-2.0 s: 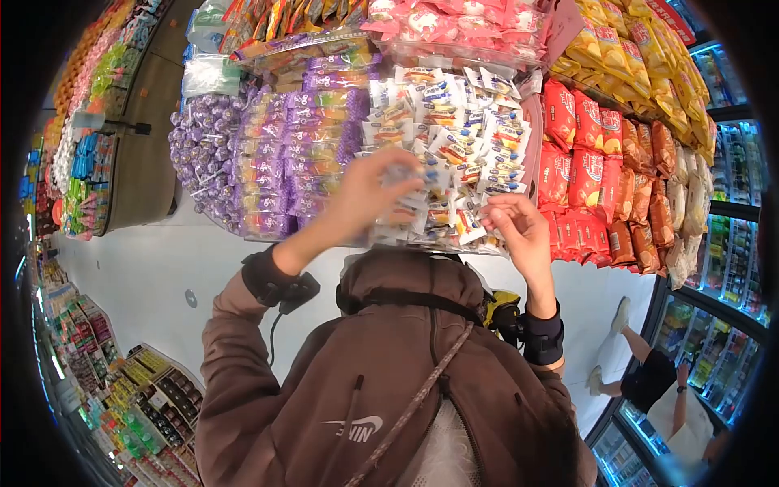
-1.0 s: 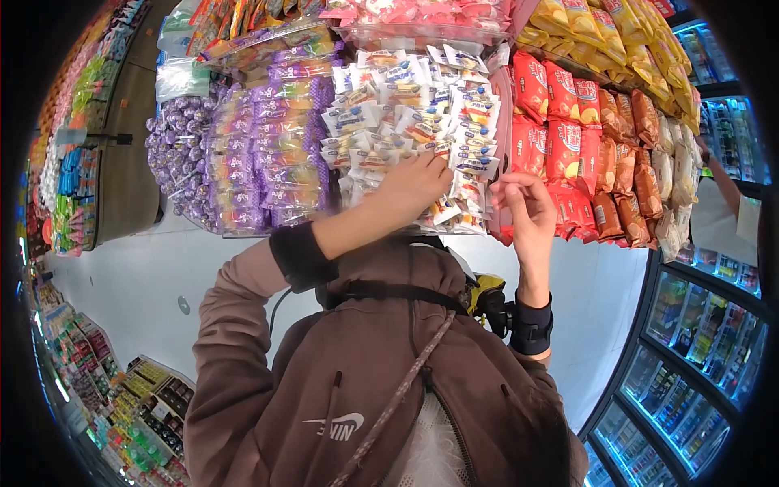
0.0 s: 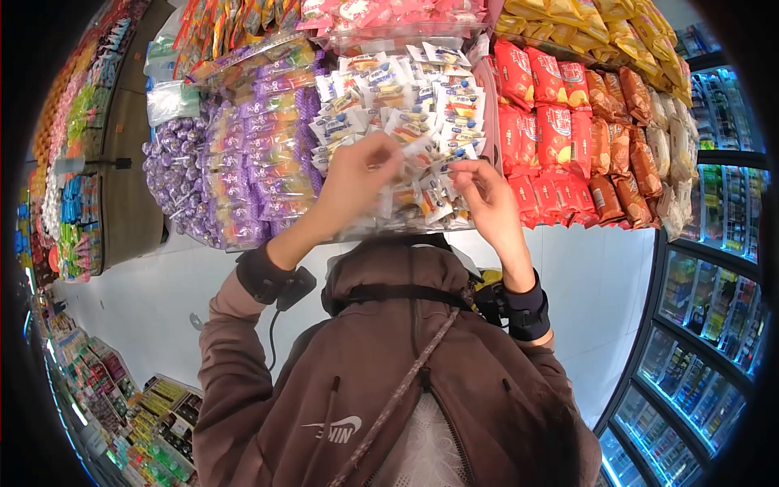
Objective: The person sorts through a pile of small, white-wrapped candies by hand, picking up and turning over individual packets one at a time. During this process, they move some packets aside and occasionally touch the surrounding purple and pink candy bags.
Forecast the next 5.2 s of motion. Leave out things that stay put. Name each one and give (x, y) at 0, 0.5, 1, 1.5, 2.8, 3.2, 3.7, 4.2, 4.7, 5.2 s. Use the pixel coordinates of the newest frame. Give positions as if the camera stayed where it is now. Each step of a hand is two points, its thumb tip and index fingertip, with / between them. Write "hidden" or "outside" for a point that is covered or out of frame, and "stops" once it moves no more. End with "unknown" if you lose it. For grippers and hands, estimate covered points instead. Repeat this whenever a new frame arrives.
small white candy packet: (415, 158) (422, 150) (428, 145) (410, 187) (489, 152) (512, 118) stops
small white candy packet: hidden hidden hidden hidden hidden hidden hidden (465, 171) (489, 156) (477, 150)
left hand: (400, 160)/(397, 159) (399, 156)/(398, 162) (402, 161)/(404, 161) (398, 173)/(405, 163) (469, 172)/(469, 158) (466, 175)/(474, 156) (457, 207)/(462, 192) (467, 169)/(462, 162) (485, 174)/(490, 147) (465, 137)/(460, 129)
right hand: (460, 177)/(455, 168) (442, 168)/(441, 171) (459, 173)/(463, 170) (459, 202)/(456, 193) (533, 190)/(534, 178) (534, 192)/(535, 179) (530, 190)/(530, 176) (519, 179)/(514, 173) (508, 167)/(516, 166) (487, 170)/(499, 172)

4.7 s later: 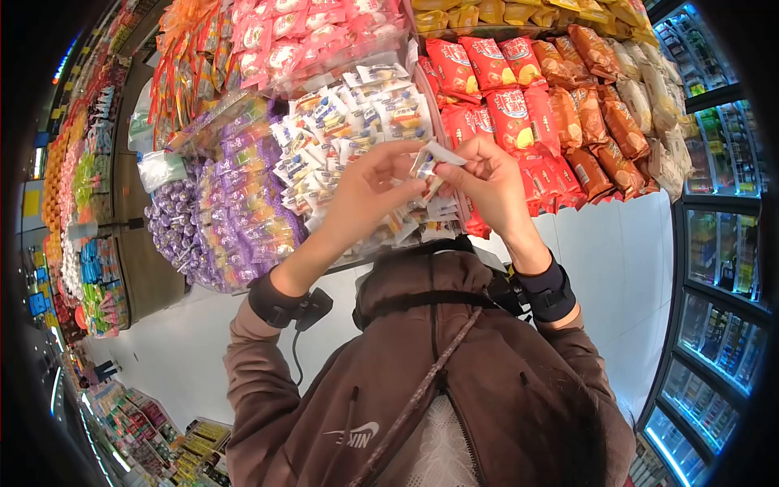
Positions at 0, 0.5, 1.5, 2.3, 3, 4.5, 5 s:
small white candy packet: (435, 162) (426, 158) (327, 125) (298, 163) stops
small white candy packet: hidden hidden hidden hidden hidden (314, 252) (314, 234)
left hand: (417, 184)/(419, 154) (395, 151)/(391, 144) (302, 140)/(295, 129) (283, 175)/(274, 163) (295, 222)/(292, 215) (300, 269)/(296, 273) (290, 252)/(287, 255)
right hand: (443, 169)/(451, 166) (432, 177)/(445, 176) (430, 178)/(432, 173) (433, 191)/(430, 188) (343, 220)/(335, 211) (336, 232)/(333, 220) (342, 233)/(331, 205)

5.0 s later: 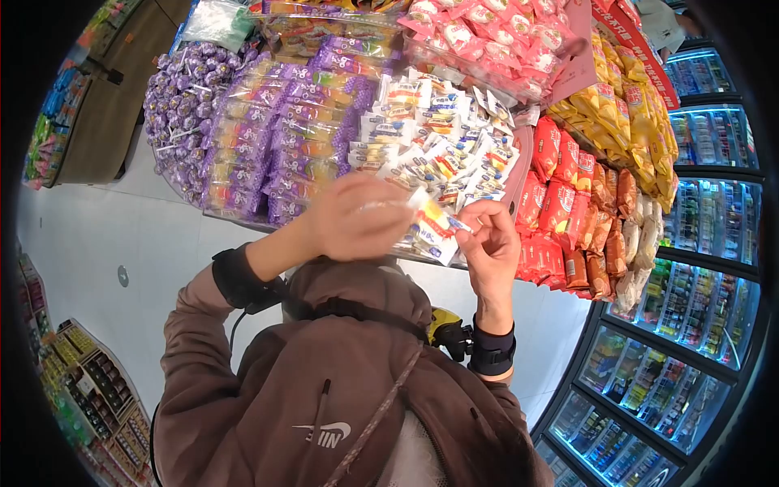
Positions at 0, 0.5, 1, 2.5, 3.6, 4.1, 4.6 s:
small white candy packet: (437, 219) (450, 191) (431, 213) (448, 129) hidden hidden hidden
small white candy packet: hidden hidden hidden hidden hidden (439, 209) (451, 220)
left hand: (393, 220)/(403, 224) (431, 202)/(432, 187) (409, 202)/(409, 194) (436, 159)/(446, 141) (398, 206)/(404, 198) (419, 189)/(417, 192) (429, 221)/(432, 212)
right hand: (456, 232)/(470, 205) (445, 215)/(455, 188) (447, 212)/(450, 209) (475, 236)/(471, 226) (461, 242)/(459, 232) (457, 235)/(458, 229) (444, 244)/(440, 247)

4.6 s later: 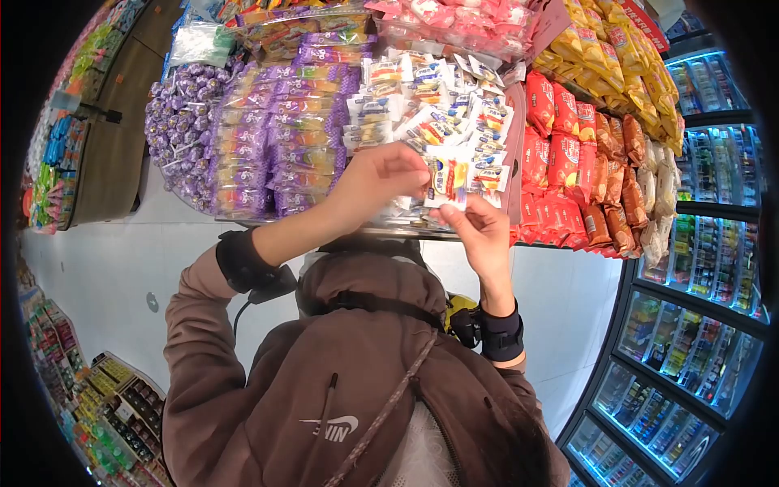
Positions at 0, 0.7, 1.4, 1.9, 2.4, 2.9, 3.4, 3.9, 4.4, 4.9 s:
small white candy packet: (447, 179) (445, 192) (442, 196) (471, 132) (498, 119) stops
left hand: (423, 182)/(426, 173) (422, 189)/(424, 179) (417, 186)/(419, 178) (460, 135)/(459, 122) (491, 136)/(496, 123) (466, 116)/(466, 103) (372, 179)/(380, 169) (374, 182)/(384, 169) (364, 143)/(366, 145) (367, 170)/(368, 168)
right hand: (444, 205)/(441, 208) (459, 195)/(460, 197) (454, 194)/(455, 202) (500, 191)/(500, 180) (522, 205)/(520, 195) (509, 206)/(506, 194) (452, 195)/(444, 186) (413, 179)/(404, 161) (432, 156)/(413, 156) (423, 177)/(425, 189)

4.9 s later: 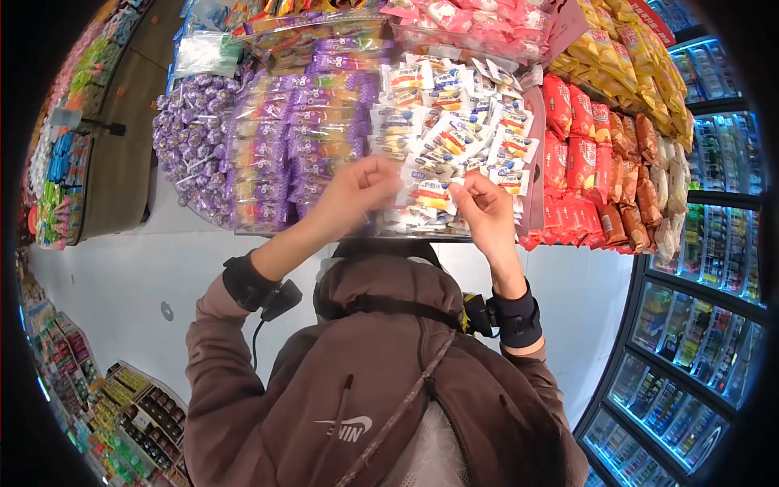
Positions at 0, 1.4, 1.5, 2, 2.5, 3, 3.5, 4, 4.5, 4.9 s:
small white candy packet: (428, 189) (497, 130) (487, 110) (491, 94) (480, 101) (477, 112) stops
small white candy packet: hidden hidden hidden hidden hidden hidden (441, 173) (461, 159) (466, 147) (475, 171)
left hand: (397, 184)/(398, 182) (502, 139)/(499, 126) (490, 119)/(483, 108) (488, 102)/(489, 89) (485, 107)/(484, 103) (429, 202)/(433, 189) (442, 182)/(448, 154) (447, 172)/(440, 136) (455, 164)/(450, 140) (462, 170)/(461, 156)
right hand: (452, 189)/(454, 200) (554, 229)/(550, 221) (557, 226)/(552, 218) (560, 219)/(555, 212) (555, 213)/(550, 206) (536, 207)/(530, 201) (517, 173)/(508, 167) (489, 177)/(482, 174) (484, 179)/(484, 176) (488, 176)/(487, 168)

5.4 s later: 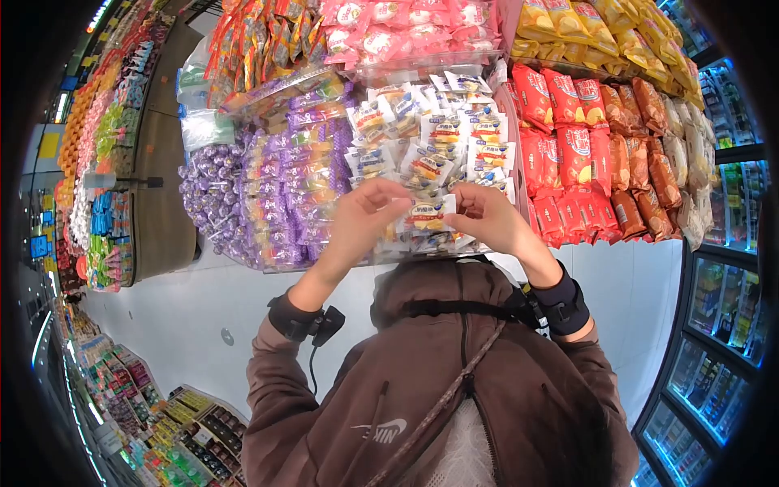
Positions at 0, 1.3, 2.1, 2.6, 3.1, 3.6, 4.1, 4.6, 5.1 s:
small white candy packet: (427, 213) (368, 161) (368, 161) (368, 161) (368, 161) (368, 161) hidden hidden hidden
small white candy packet: hidden hidden (392, 225) (423, 220) (421, 223) (434, 227) (492, 124) (480, 117) (491, 133)
left hand: (405, 201)/(406, 194) (372, 207)/(373, 197) (385, 232)/(386, 215) (399, 220)/(404, 210) (399, 223)/(403, 217) (414, 228)/(414, 218) (486, 129)/(478, 110) (479, 131)/(473, 114) (360, 218)/(365, 210)
right hand: (447, 220)/(446, 215) (488, 219)/(484, 218) (472, 234)/(468, 233) (437, 227)/(439, 230) (436, 234)/(439, 241) (447, 236)/(448, 235) (518, 214)/(512, 203) (524, 222)/(517, 212) (492, 241)/(486, 232)

